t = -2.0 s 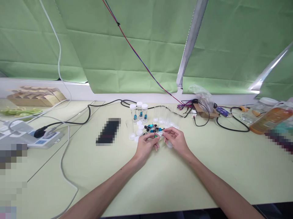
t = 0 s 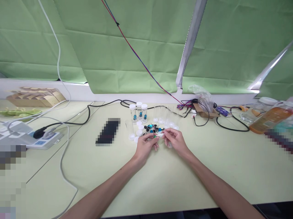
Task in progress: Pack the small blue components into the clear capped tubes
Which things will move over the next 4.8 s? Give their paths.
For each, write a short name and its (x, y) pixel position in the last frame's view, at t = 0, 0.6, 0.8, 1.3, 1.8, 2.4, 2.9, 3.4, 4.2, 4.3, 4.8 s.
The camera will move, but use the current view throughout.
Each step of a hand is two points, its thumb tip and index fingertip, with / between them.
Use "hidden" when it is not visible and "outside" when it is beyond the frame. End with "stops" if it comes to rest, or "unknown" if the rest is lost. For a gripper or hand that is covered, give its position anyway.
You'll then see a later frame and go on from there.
right hand: (164, 132)/(163, 135) (163, 134)/(162, 133) (162, 135)/(162, 134) (162, 134)/(162, 135) (162, 134)/(162, 136) (162, 134)/(163, 137) (162, 134)/(164, 137) (163, 134)/(162, 137) (165, 131)/(167, 139) stops

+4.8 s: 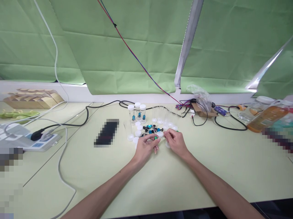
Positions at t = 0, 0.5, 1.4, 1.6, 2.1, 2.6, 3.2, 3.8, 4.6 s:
small green component with metal shaft: (156, 138) (155, 136) (153, 136) (153, 136) (151, 133) (150, 133) (150, 135) (150, 137) (152, 136)
left hand: (162, 139)/(159, 137) (160, 137)/(158, 134) (158, 136)/(156, 135) (158, 136)/(156, 135) (155, 133)/(154, 131) (154, 131)/(153, 131) (151, 130)/(153, 132) stops
right hand: (164, 132)/(167, 140) (164, 132)/(164, 138) (163, 134)/(161, 135) (163, 132)/(162, 136) (163, 132)/(162, 132) (163, 134)/(159, 131) (160, 138)/(156, 133) (160, 138)/(156, 134) (154, 140)/(150, 135)

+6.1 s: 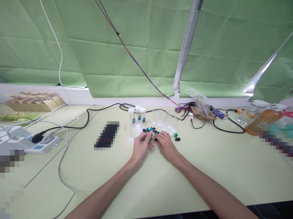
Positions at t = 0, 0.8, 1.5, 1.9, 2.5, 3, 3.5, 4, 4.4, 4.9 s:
small black fitting: (156, 140) (156, 139) (158, 137) (157, 138) (156, 139) (156, 139) (156, 139) (156, 139) (158, 136) (160, 135)
left hand: (153, 133)/(153, 138) (156, 135)/(153, 137) (157, 136)/(154, 138) (158, 137)/(156, 138) (157, 136)/(157, 138) (157, 137)/(157, 138) (156, 136)/(154, 138) (157, 137)/(154, 138) (156, 134)/(155, 137) (155, 134)/(154, 135)
right hand: (157, 140)/(151, 138) (156, 140)/(152, 140) (161, 136)/(158, 136) (159, 139)/(157, 137) (158, 139)/(157, 137) (158, 140)/(156, 137) (156, 141)/(156, 137) (156, 141)/(154, 138) (159, 138)/(158, 135) (162, 135)/(161, 133)

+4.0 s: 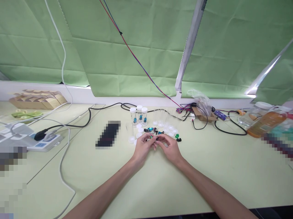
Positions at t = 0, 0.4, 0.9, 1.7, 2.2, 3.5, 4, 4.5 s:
small black fitting: (157, 139) (159, 136) (161, 135) (159, 136) stops
left hand: (158, 137)/(155, 138) (157, 134)/(156, 137) (156, 134)/(156, 135) (154, 133)/(152, 135) (153, 133)/(153, 134) (155, 133)/(154, 135) stops
right hand: (157, 141)/(156, 138) (160, 138)/(159, 135) (163, 135)/(163, 133) (161, 138)/(160, 135) stops

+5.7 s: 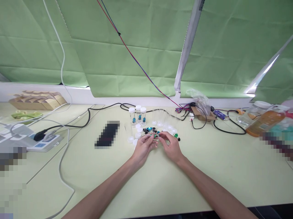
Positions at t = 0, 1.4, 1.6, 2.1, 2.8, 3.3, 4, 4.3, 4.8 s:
right hand: (160, 137)/(158, 136) (160, 136)/(159, 138) (160, 136)/(159, 139) (158, 138)/(158, 138) (160, 136)/(160, 143) (160, 136)/(161, 145) (159, 139)/(158, 136) (159, 138)/(159, 137) (160, 137)/(159, 141)

